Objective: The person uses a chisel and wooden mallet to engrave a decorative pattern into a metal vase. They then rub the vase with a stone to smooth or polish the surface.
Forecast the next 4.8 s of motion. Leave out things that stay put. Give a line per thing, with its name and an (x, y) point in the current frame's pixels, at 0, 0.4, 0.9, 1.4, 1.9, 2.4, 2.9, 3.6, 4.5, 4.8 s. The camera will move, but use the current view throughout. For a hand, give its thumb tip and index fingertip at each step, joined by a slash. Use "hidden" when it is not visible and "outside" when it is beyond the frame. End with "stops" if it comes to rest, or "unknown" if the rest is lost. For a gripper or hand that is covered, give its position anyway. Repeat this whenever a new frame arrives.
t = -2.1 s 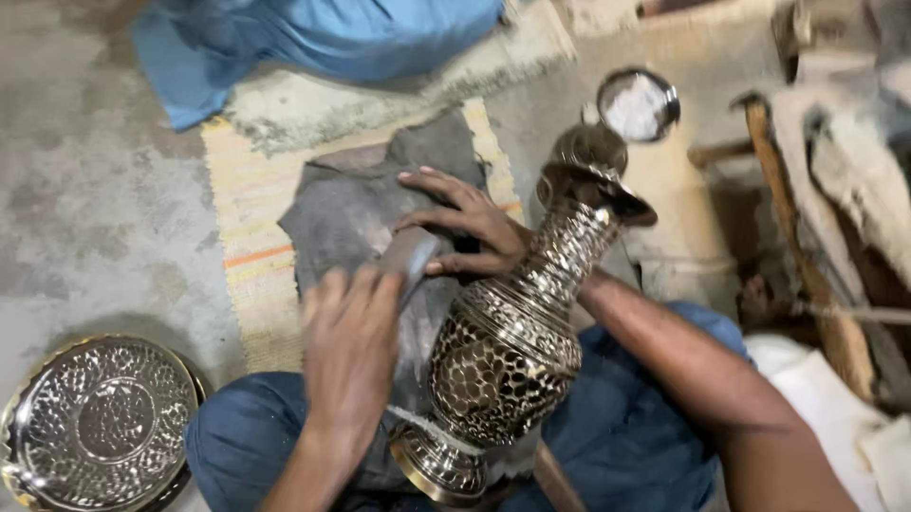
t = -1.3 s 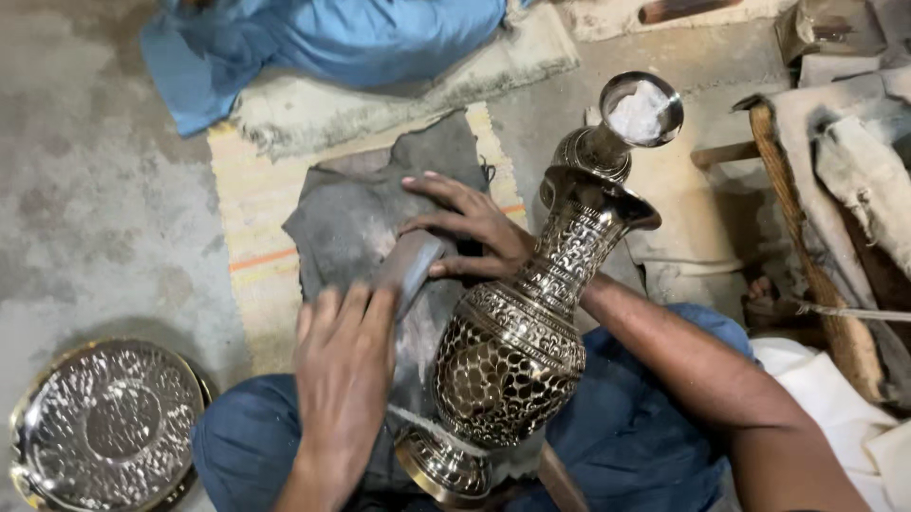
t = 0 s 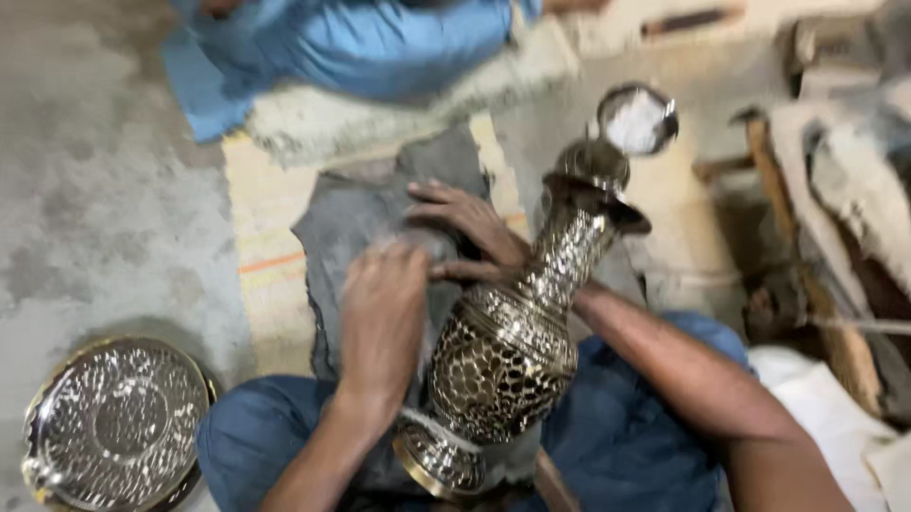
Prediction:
small metal chisel: hidden (453, 226) (456, 249) (454, 256) (456, 241) (457, 239) (447, 245) hidden (367, 306) (371, 303)
left hand: (406, 286)/(418, 255) (448, 245)/(443, 236) (452, 261)/(453, 262) (450, 265)/(455, 260) (450, 255)/(456, 245) (456, 257)/(452, 241) (433, 261)/(437, 246) (394, 282)/(403, 254) (379, 318)/(397, 273) (382, 316)/(400, 272)
right hand: (421, 281)/(399, 208) (452, 232)/(441, 192) (458, 246)/(447, 238) (462, 240)/(453, 243) (463, 232)/(451, 227) (462, 235)/(451, 226) (464, 239)/(458, 232) (422, 286)/(412, 222) stops

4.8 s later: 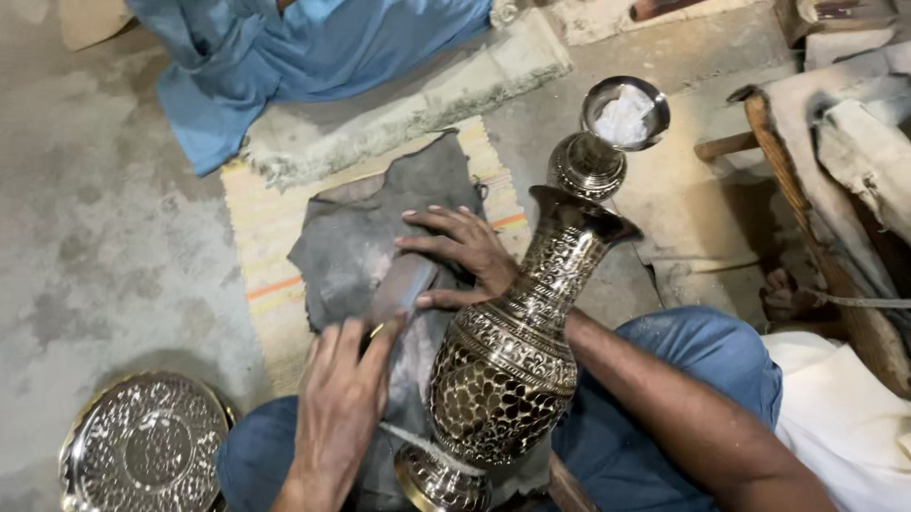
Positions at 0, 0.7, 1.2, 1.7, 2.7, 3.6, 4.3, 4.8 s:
left hand: (387, 343)/(400, 298) (388, 326)/(397, 287) (389, 329)/(398, 289) (400, 319)/(409, 277) (388, 329)/(395, 289) (398, 323)/(401, 282) (392, 320)/(395, 299) (411, 302)/(413, 270)

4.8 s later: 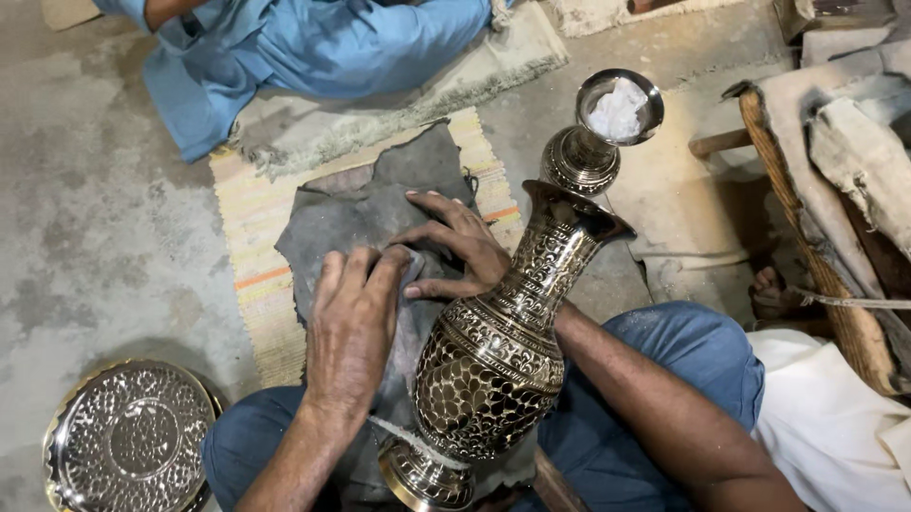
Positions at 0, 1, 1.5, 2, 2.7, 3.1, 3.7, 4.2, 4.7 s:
left hand: (393, 293)/(396, 261) (381, 316)/(386, 272) (380, 310)/(386, 274) (370, 317)/(374, 275) (368, 303)/(374, 270) (367, 317)/(373, 288) (364, 325)/(370, 288) (377, 295)/(383, 267) (373, 313)/(377, 272)

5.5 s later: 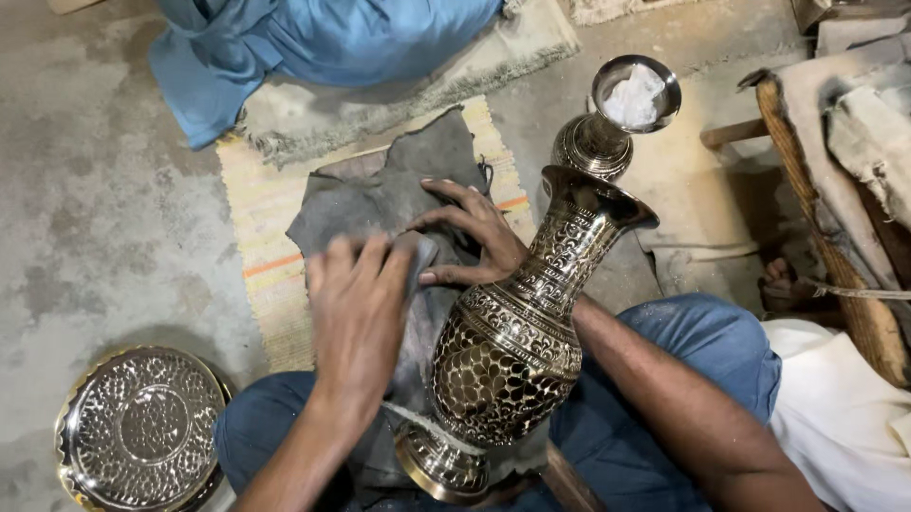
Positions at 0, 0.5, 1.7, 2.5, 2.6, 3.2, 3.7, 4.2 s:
left hand: (391, 293)/(397, 260) (391, 309)/(395, 271) (388, 299)/(397, 264) (394, 281)/(406, 244) (382, 307)/(395, 265) (387, 316)/(394, 282) (447, 249)/(442, 230) (448, 248)/(448, 237)
right hand: (424, 285)/(417, 223) (426, 284)/(419, 226) (425, 284)/(416, 224) (427, 282)/(418, 223) (428, 283)/(419, 228) (429, 283)/(421, 221) (465, 231)/(455, 206) (462, 232)/(455, 224)

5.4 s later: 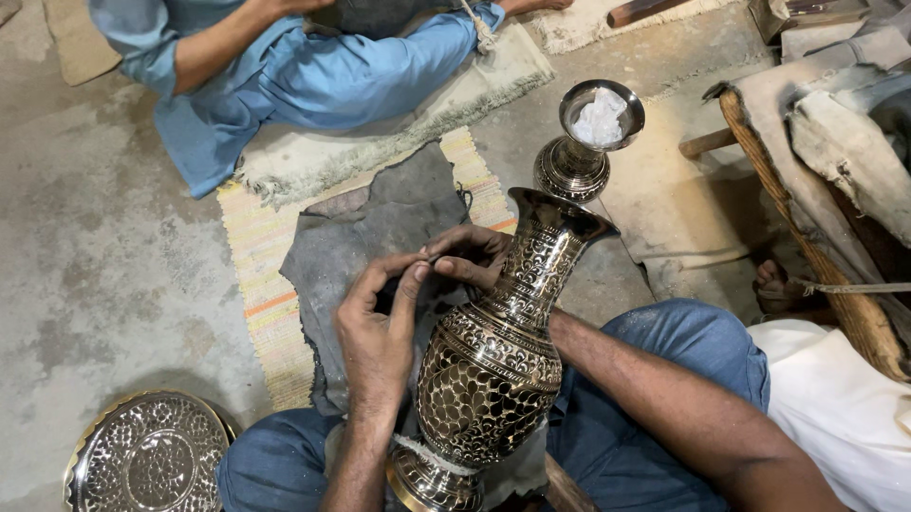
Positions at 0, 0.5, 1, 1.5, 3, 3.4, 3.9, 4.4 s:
left hand: (420, 270)/(418, 260) (416, 270)/(416, 261) (419, 270)/(420, 261) (421, 270)/(418, 261) (410, 285)/(412, 271) (386, 321)/(386, 294) (378, 344)/(387, 294) (377, 344)/(382, 301)
right hand: (438, 258)/(431, 252) (435, 257)/(427, 253) (436, 259)/(429, 257) (433, 256)/(427, 250) (435, 251)/(432, 252) (410, 307)/(398, 253) (407, 308)/(395, 253) (406, 312)/(389, 255)

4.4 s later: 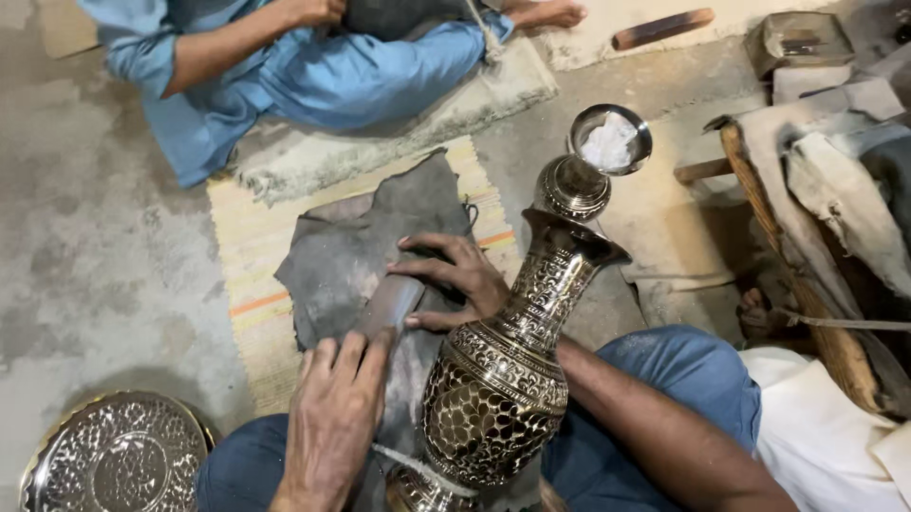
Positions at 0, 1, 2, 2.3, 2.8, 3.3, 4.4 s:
left hand: (379, 360)/(387, 316) (366, 357)/(380, 305) (370, 347)/(381, 303) (375, 350)/(383, 297) (375, 334)/(382, 296) (372, 349)/(378, 303) (374, 340)/(380, 299)

